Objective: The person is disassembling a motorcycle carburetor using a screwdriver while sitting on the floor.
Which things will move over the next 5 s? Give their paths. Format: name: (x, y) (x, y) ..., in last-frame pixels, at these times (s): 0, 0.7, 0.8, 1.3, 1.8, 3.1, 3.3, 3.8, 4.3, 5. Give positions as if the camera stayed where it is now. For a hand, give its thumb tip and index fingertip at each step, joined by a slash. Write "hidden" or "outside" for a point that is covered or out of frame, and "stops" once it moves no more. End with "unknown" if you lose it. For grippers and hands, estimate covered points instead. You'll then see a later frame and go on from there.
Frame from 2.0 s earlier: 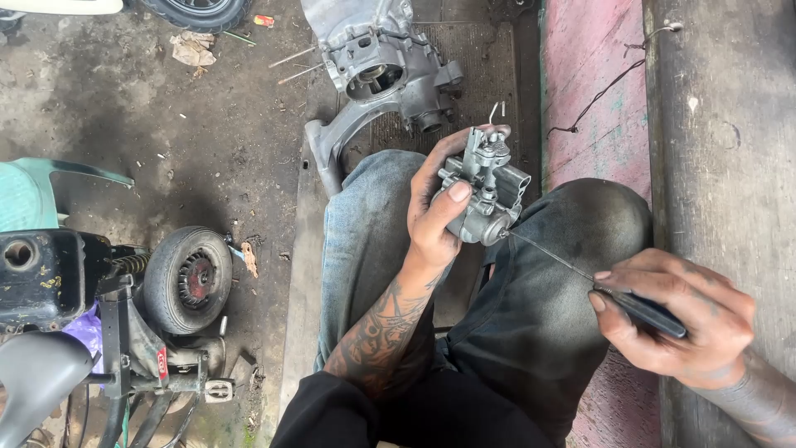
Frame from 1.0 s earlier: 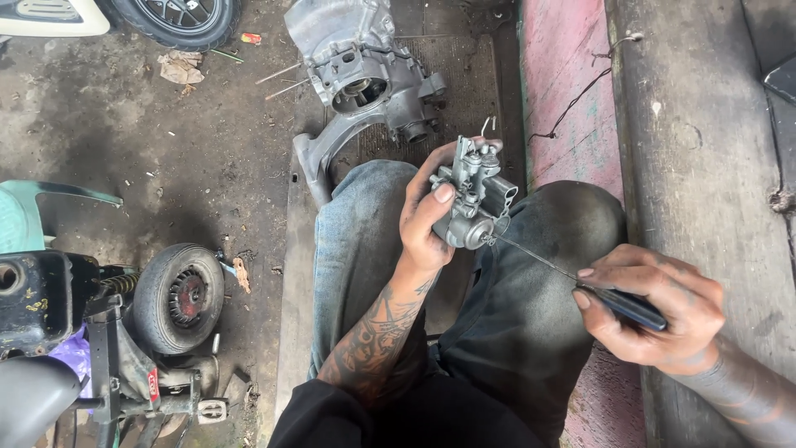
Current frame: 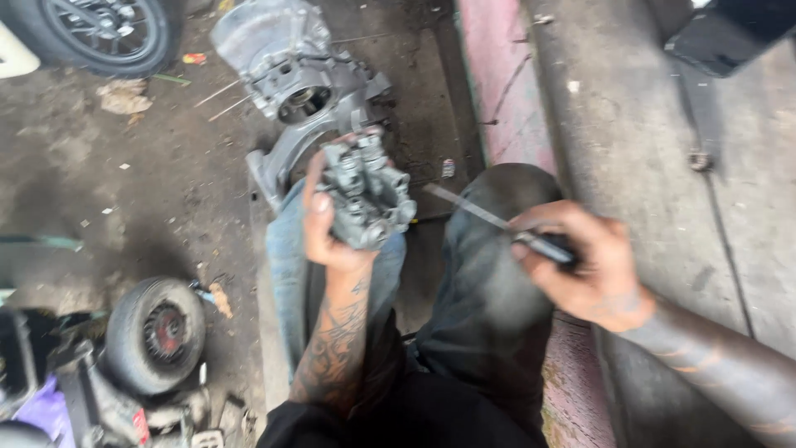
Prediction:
gray metal carburetor: (366, 193) (404, 214) (416, 220) (415, 222) (421, 225) (409, 229) (409, 227) (409, 229) stops
black-handled screwdriver: (511, 229) (490, 251) (480, 254) (486, 250) (486, 251) (481, 260) (486, 247) (480, 250) (481, 255) (475, 264)
left hand: (324, 201)/(345, 140) (396, 229)/(399, 158) (419, 240)/(420, 168) (413, 237)/(412, 172) (419, 238)/(421, 177) (389, 250)/(403, 184) (393, 246)/(401, 179) (392, 249)/(398, 183) (394, 250)/(397, 182) (396, 264)/(399, 196)
right hand: (520, 250)/(511, 224) (504, 271)/(496, 253) (488, 272)/(477, 242) (491, 264)/(467, 242) (476, 264)/(459, 244) (492, 250)/(456, 250) (482, 263)/(476, 237) (498, 247)/(467, 244) (489, 258)/(466, 240) (482, 276)/(451, 249)

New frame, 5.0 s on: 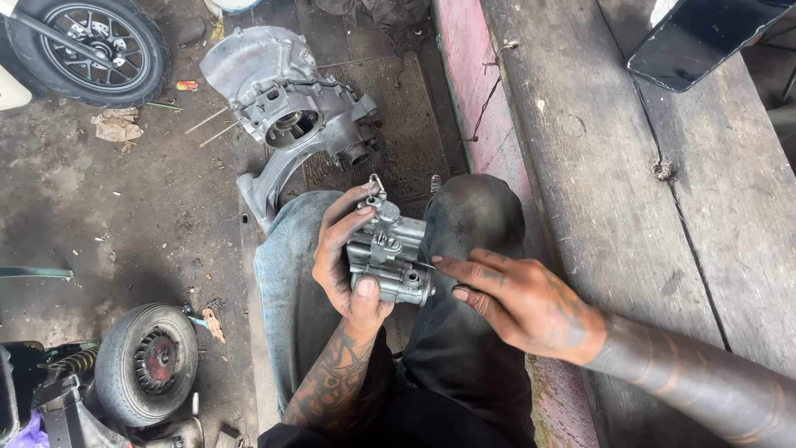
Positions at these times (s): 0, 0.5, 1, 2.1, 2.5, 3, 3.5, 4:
gray metal carburetor: (391, 253) (389, 254) (390, 251) (362, 238) (362, 231) (393, 265) (354, 235) (389, 250)
black-handled screwdriver: (455, 279) (461, 267) (459, 267) (523, 219) (511, 244) (509, 244) (517, 237) (496, 247)
left hand: (377, 281)/(379, 215) (371, 277)/(379, 212) (370, 271)/(377, 208) (318, 248)/(350, 192) (319, 237)/(348, 189) (384, 287)/(390, 221) (315, 245)/(341, 184) (395, 268)/(378, 199)
right hand: (462, 290)/(431, 265) (463, 283)/(432, 262) (460, 281)/(443, 257) (539, 217)/(521, 208) (517, 259)/(517, 237) (518, 261)/(508, 237) (517, 258)/(518, 232) (498, 265)/(490, 239)

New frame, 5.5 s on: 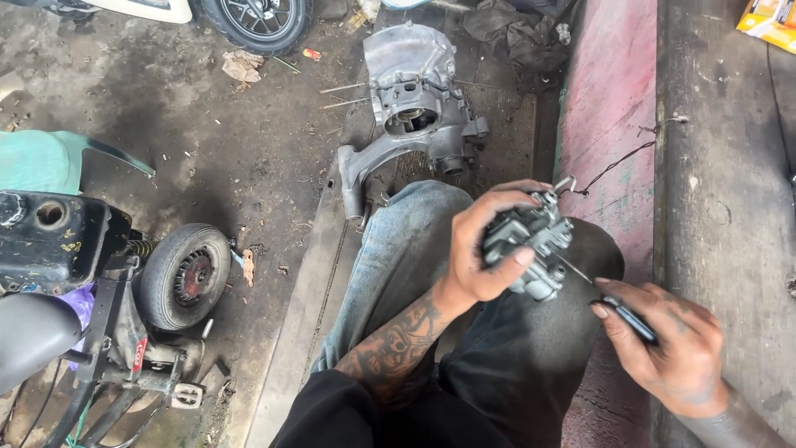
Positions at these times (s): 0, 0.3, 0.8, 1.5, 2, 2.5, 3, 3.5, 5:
gray metal carburetor: (531, 246) (532, 242) (470, 197) (510, 211) (531, 227) (470, 191) (497, 209) (525, 232) (476, 206)
black-handled screwdriver: (602, 295) (583, 287) (602, 277) (604, 262) (598, 263) (603, 265) (620, 269) (586, 264) (610, 281)
left hand: (533, 255)/(538, 203) (527, 249)/(532, 201) (439, 187)/(457, 153) (487, 199)/(507, 170) (533, 218)/(533, 189) (445, 177)/(453, 152) (464, 186)/(493, 169) (517, 229)/(530, 193) (440, 176)/(490, 166)
right hand: (598, 308)/(606, 288) (589, 297)/(586, 271) (600, 289)/(606, 269) (608, 281)/(609, 259) (611, 275)/(596, 264) (610, 274)/(602, 256) (619, 282)/(620, 260) (598, 286)/(592, 258) (615, 299)/(611, 273)

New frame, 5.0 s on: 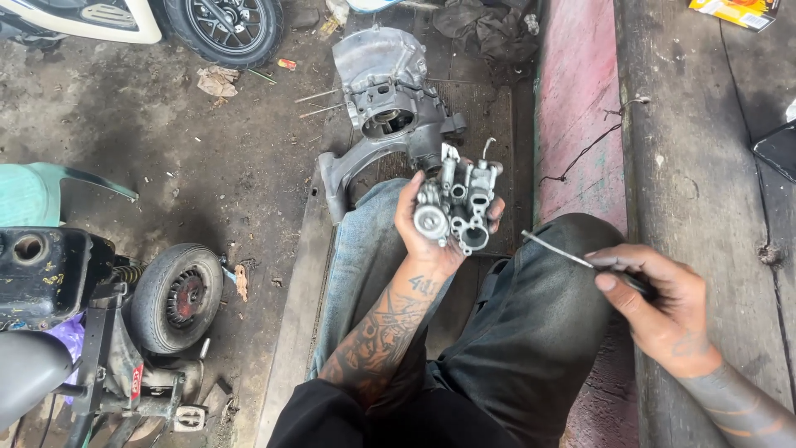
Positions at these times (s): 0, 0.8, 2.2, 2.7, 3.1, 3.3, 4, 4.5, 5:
gray metal carburetor: (456, 202) (518, 227) (492, 220) (464, 212) (464, 201) (479, 217) (495, 241) stops
black-handled screwdriver: (592, 266) (547, 267) (548, 273) (592, 278) (591, 289) (592, 286) (566, 292) stops
left hand: (418, 175)/(467, 162) (495, 202)/(515, 194) (459, 205)/(485, 178) (424, 201)/(457, 168) (426, 179)/(458, 159) (445, 198)/(486, 173) (471, 231)/(510, 196) (468, 229)/(507, 195) (491, 250)/(507, 198)
right hand: (598, 283)/(593, 259) (593, 302)/(554, 263) (566, 291)/(556, 266) (610, 274)/(573, 269) (579, 309)/(588, 280) (587, 308)/(593, 275) (566, 310)/(564, 285) stops

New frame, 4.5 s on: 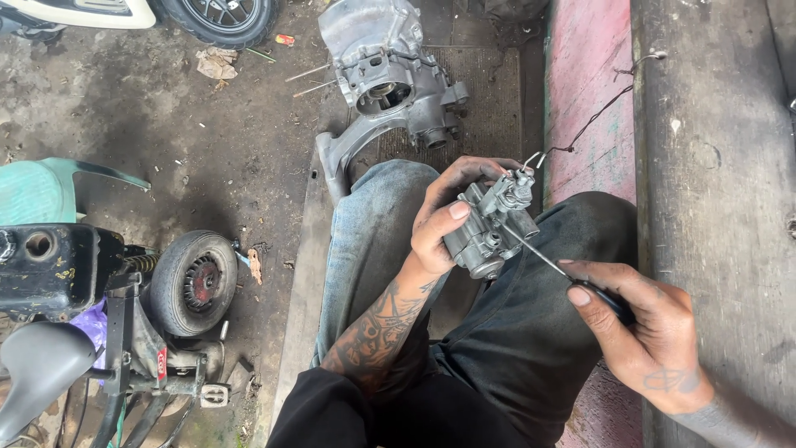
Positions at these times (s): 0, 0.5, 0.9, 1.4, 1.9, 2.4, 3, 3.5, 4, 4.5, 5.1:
gray metal carburetor: (493, 224) (492, 223) (486, 221) (456, 200) (483, 202) (503, 222) (503, 219) (502, 216) (494, 207) stops
black-handled screwdriver: (571, 279) (568, 278) (568, 275) (592, 273) (585, 282) (577, 263) (579, 275) (572, 268) (570, 254) stops
left hand: (463, 214)/(505, 176) (487, 236)/(504, 179) (486, 232)/(496, 178) (422, 198)/(453, 154) (441, 180)/(485, 154) (467, 200)/(514, 176) (490, 226)/(507, 173) (498, 221)/(504, 174) (486, 206)/(492, 165) (487, 214)/(491, 164) (482, 214)/(486, 164)
right hand: (573, 297)/(569, 272) (569, 299)/(566, 268) (581, 274)/(547, 261) (614, 268)/(576, 279) (573, 299)/(583, 271) (586, 280)/(589, 255) (588, 271)/(563, 261) (602, 250)/(557, 255) (598, 261)/(558, 240) (562, 288)/(579, 253) (601, 259)/(570, 272)

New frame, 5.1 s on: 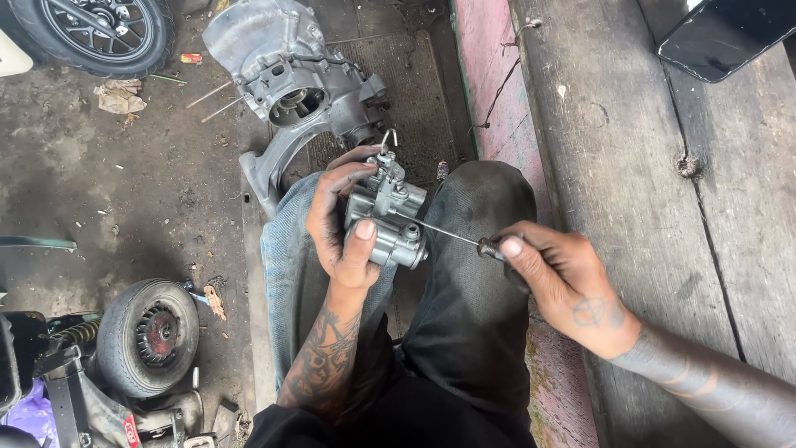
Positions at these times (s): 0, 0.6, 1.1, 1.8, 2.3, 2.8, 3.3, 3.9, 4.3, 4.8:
right hand: (512, 241)/(490, 258) (485, 277)/(490, 244) (484, 265)/(491, 243) (483, 285)/(491, 238) (487, 270)/(498, 244) (489, 270)/(504, 254) (506, 254)/(501, 253) (496, 259)/(499, 257) (489, 265)/(496, 244) (495, 265)/(506, 246)

